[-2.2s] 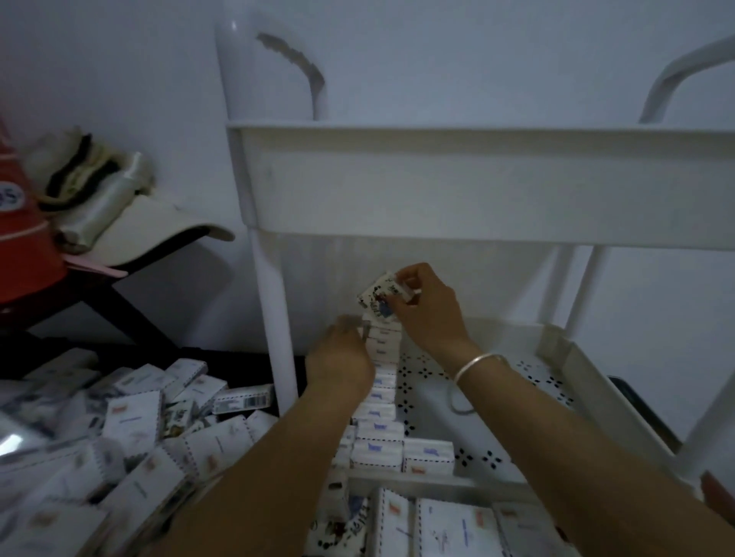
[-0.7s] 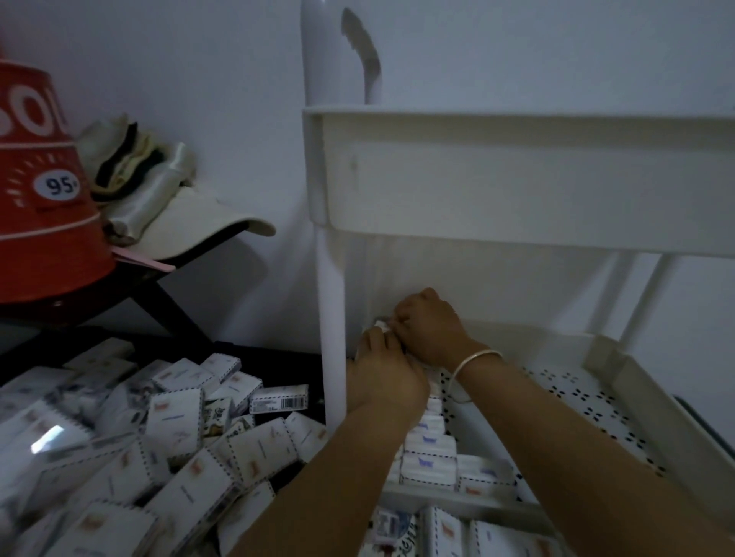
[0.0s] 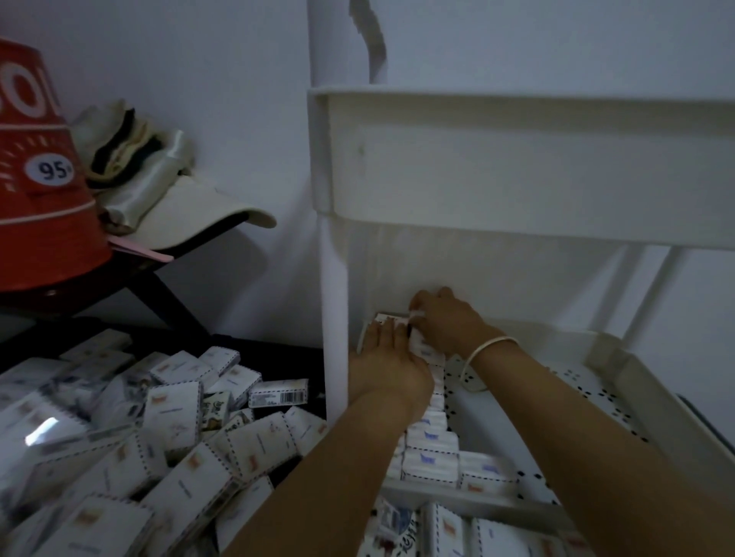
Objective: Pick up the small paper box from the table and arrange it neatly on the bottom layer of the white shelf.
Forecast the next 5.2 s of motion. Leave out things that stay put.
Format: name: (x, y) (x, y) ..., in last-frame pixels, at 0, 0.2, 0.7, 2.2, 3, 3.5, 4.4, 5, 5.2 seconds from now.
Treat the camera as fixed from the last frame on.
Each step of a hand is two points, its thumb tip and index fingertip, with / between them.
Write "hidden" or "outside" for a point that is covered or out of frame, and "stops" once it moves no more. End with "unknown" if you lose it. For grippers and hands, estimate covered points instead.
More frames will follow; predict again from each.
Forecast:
small illustrated paper box: (392, 319) (391, 320) hidden (378, 365) hidden hidden hidden hidden hidden
small illustrated paper box: (393, 542) (393, 542) (393, 542) (373, 534) (515, 360) (423, 286) (386, 303) (384, 314) (393, 314)
small white box with striped edges: hidden hidden (375, 505) (363, 448) hidden hidden hidden hidden hidden
left hand: (408, 344)/(399, 307) (409, 346)/(399, 310) (427, 354)/(406, 316) (317, 476)/(365, 435) (476, 376)/(448, 345) (422, 341)/(409, 334) (421, 337)/(404, 329) (422, 337)/(405, 322) (415, 343)/(402, 337)
right hand: (416, 317)/(416, 304) (414, 314)/(416, 299) (431, 329)/(414, 299) (376, 539)/(389, 505) (504, 353)/(501, 324) (431, 281)/(438, 266) (390, 302)/(389, 290) (416, 320)/(389, 310) (448, 316)/(434, 290)

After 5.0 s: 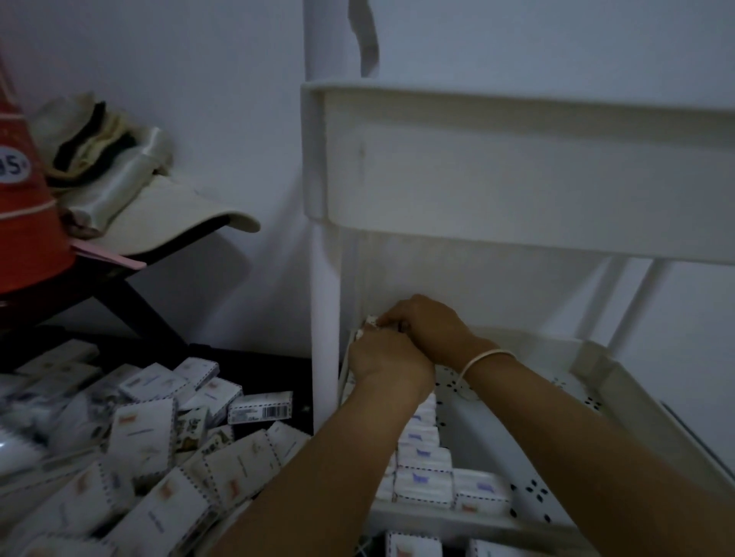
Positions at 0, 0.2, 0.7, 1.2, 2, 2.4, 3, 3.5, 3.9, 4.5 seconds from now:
small white box with striped edges: hidden hidden hidden (419, 346) (496, 427) (506, 392) (480, 470) stops
small white box with striped edges: outside outside outside outside outside outside outside outside outside (482, 465)
left hand: (411, 346)/(393, 330) (403, 352)/(390, 345) (396, 355)/(384, 355) (382, 298)/(355, 299) (506, 428)/(525, 390) (490, 399)/(484, 348) (461, 542)/(478, 552) outside outside (529, 538)/(518, 497)
right hand: (404, 328)/(376, 317) (436, 324)/(422, 297) (431, 338)/(426, 320) (432, 375)/(429, 379) (529, 453)/(506, 424) (527, 407)/(542, 382) (511, 452)/(481, 403) outside outside outside/(671, 532)

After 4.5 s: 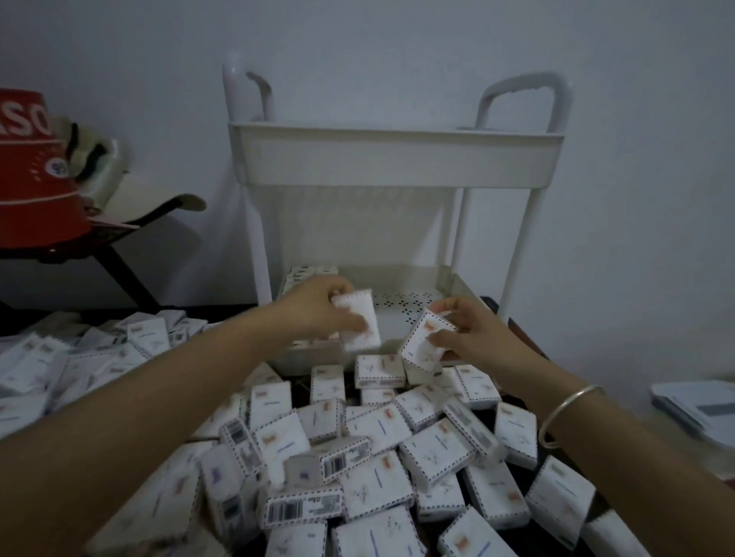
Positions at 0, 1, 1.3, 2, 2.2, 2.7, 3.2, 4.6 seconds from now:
small white box with striped edges: (427, 339) (390, 291) (360, 295) (350, 305) stops
small white box with striped edges: (270, 404) (270, 404) (270, 404) (270, 404) (275, 401) (278, 380) (291, 325) (347, 300)
small white box with striped edges: (379, 370) (379, 370) (379, 370) (379, 370) (379, 370) (376, 368) (369, 345) (356, 285)
left hand: (365, 323)/(360, 308) (346, 317)/(358, 313) (330, 311)/(350, 311) (282, 385)/(292, 371) (274, 409)/(274, 388) (282, 384)/(296, 348) (290, 329)/(301, 306) (329, 293)/(353, 288)
right hand: (427, 334)/(429, 314) (392, 288)/(394, 273) (361, 297)/(354, 283) (363, 301)/(361, 276) (387, 315)/(372, 299) (378, 382)/(383, 342) (375, 351)/(372, 324) (355, 291)/(350, 278)

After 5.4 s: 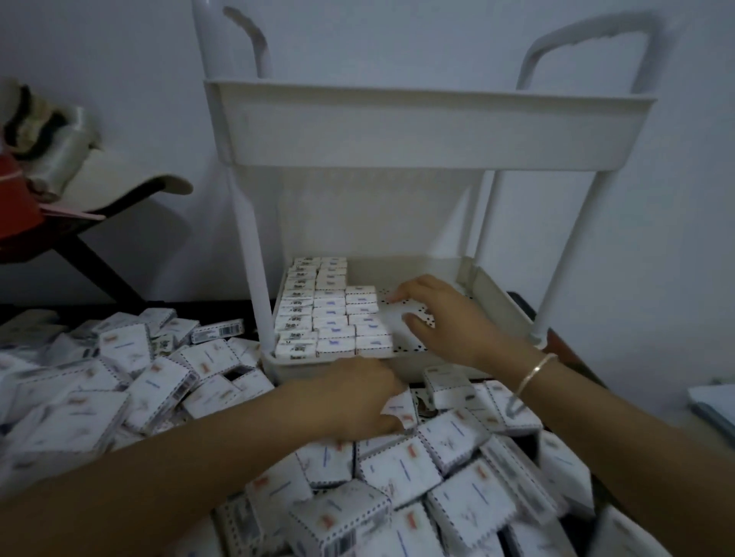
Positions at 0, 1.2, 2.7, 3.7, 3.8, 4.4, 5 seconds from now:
small white box with striped edges: (400, 408) (355, 320) (362, 285) hidden hidden (359, 283) (359, 283)
small white box with striped edges: (448, 385) (444, 345) (398, 263) (361, 272) stops
small white box with striped edges: (399, 469) (399, 469) (399, 469) (399, 469) (399, 469) (410, 466) (379, 399)
left hand: (404, 419)/(392, 403) (374, 311)/(356, 280) (348, 278)/(361, 276) (342, 275)/(354, 277) (344, 276)/(358, 276) (419, 497)/(410, 435) (394, 408)/(383, 378)
right hand: (406, 313)/(389, 296) (439, 349)/(445, 333) (402, 262)/(393, 250) (375, 274)/(357, 260) (378, 271)/(363, 247) (443, 366)/(420, 364) (457, 462)/(455, 411)

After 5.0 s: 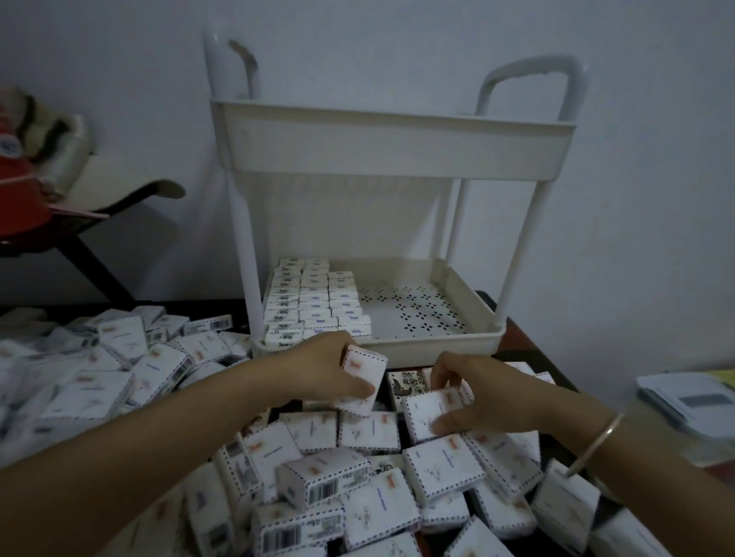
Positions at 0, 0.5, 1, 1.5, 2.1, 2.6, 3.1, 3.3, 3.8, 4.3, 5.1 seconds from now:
small white box with striped edges: (361, 379) (351, 307) (344, 243) (347, 266) stops
small white box with striped edges: (434, 413) (416, 340) (399, 289) (387, 274) (354, 259) (340, 270) (342, 263) stops
small white box with striped edges: (322, 385) (322, 385) (322, 385) (322, 385) (322, 385) (322, 385) (322, 385) (322, 385) (334, 394) (334, 369) (341, 263)
small white box with striped edges: (369, 430) (369, 430) (369, 430) (369, 430) (369, 430) (369, 430) (369, 430) (369, 430) (368, 425) (382, 383) (392, 285)
left hand: (374, 385)/(363, 360) (365, 312)/(349, 289) (343, 239)/(342, 227) (339, 265)/(344, 258) (327, 270)/(336, 260) (318, 268)/(326, 254) (349, 304)/(359, 306) (317, 368)/(344, 363) (309, 379)/(356, 365) (332, 391)/(340, 344) (336, 258)/(349, 232)
right hand: (428, 429)/(427, 387) (411, 327)/(401, 307) (391, 283)/(395, 261) (390, 263)/(392, 256) (356, 251)/(347, 241) (348, 263)/(345, 266) (362, 277)/(355, 268) (362, 325)/(354, 327) (365, 442)/(372, 417) (379, 397)/(384, 368) (396, 276)/(389, 270)

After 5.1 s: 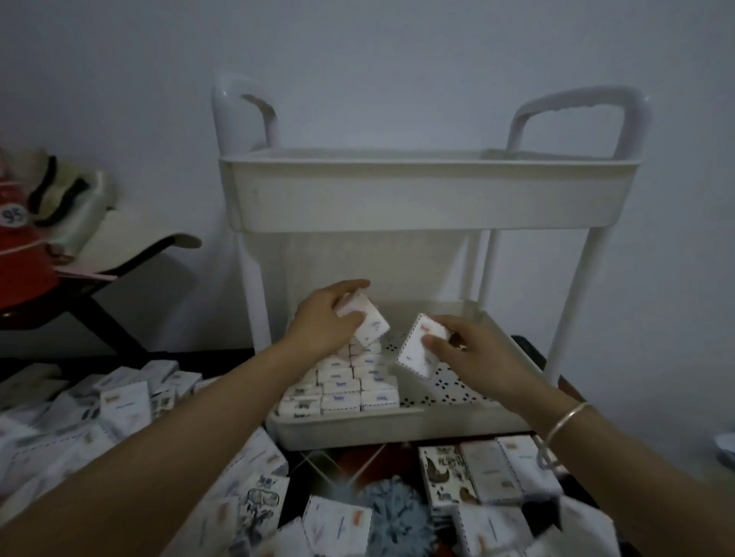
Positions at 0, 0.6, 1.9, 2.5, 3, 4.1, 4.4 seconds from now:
small white box with striped edges: (363, 317) (345, 276) (368, 301) (365, 309) stops
small white box with striped edges: (421, 345) (379, 289) (390, 292) (415, 321) (411, 389) (430, 417) hidden
small white box with striped edges: (494, 527) (494, 527) (494, 527) (494, 527) (494, 527) (464, 480) (438, 453)
small white box with striped edges: outside outside outside outside outside outside (546, 532)
left hand: (357, 310)/(371, 281) (341, 276)/(341, 260) (358, 304)/(365, 292) (363, 323)/(372, 299) (394, 368)/(410, 355) (509, 554)/(475, 483) (468, 426)/(460, 428)
right hand: (425, 332)/(417, 325) (391, 283)/(373, 292) (402, 287)/(382, 297) (409, 318)/(408, 305) (414, 391)/(404, 376) outside/(509, 504) (522, 516)/(511, 483)

